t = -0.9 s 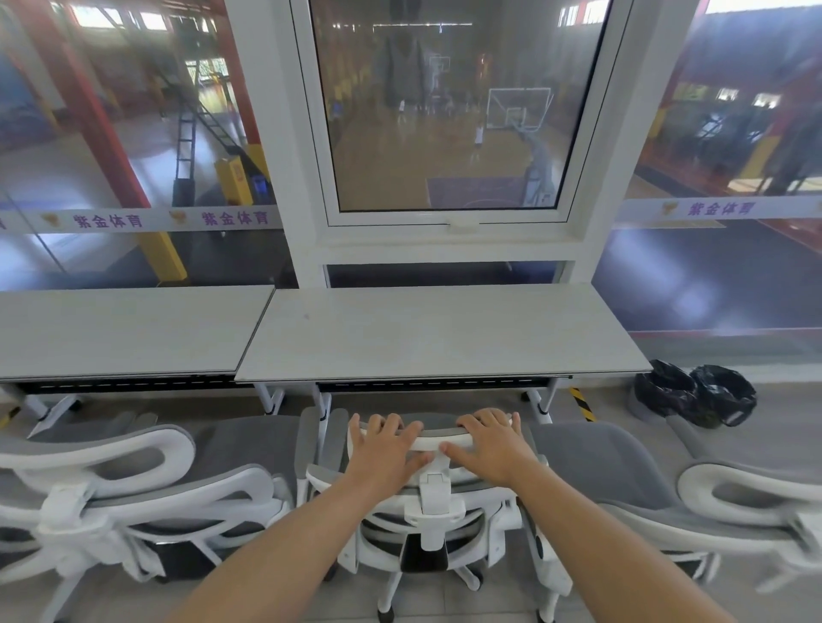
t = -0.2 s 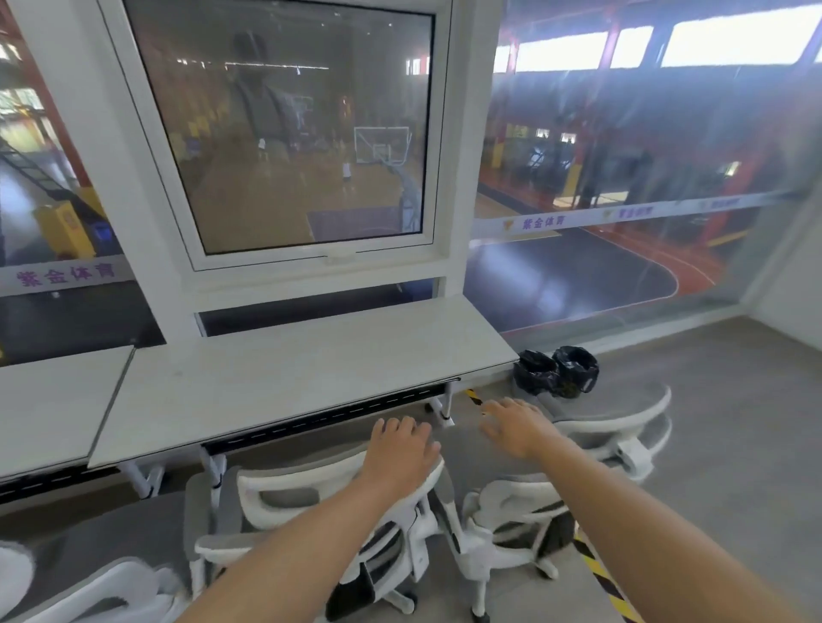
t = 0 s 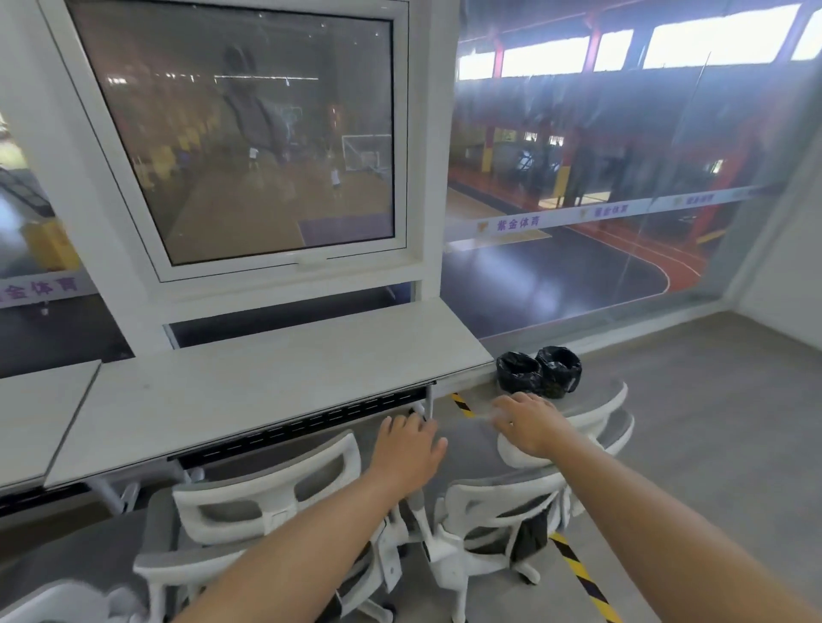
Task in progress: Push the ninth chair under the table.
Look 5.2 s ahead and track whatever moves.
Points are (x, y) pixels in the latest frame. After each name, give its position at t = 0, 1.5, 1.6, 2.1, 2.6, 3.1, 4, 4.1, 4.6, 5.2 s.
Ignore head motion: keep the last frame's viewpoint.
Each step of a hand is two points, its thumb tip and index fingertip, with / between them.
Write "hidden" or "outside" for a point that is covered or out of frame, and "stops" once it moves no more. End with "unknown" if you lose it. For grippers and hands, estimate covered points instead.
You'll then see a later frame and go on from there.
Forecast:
white office chair with gray seat: (514, 486) (543, 465) (543, 461) (544, 449) (554, 450) (566, 456) (548, 437) (549, 435) (539, 440) (544, 447)
left hand: (441, 438)/(429, 427) (570, 404)/(542, 393) (569, 400)/(541, 390) (569, 388)/(544, 380) (585, 388)/(561, 379) (601, 396)/(575, 386) (569, 374)/(545, 367) (570, 374)/(545, 369) (563, 384)/(533, 379) (569, 393)/(544, 384)
right hand: (495, 416)/(496, 402) (585, 394)/(572, 382) (584, 390)/(571, 379) (585, 377)/(571, 368) (602, 376)/(589, 367) (618, 384)/(606, 374) (584, 364)/(577, 360) (586, 361)/(578, 360) (574, 376)/(569, 371) (583, 381)/(578, 377)

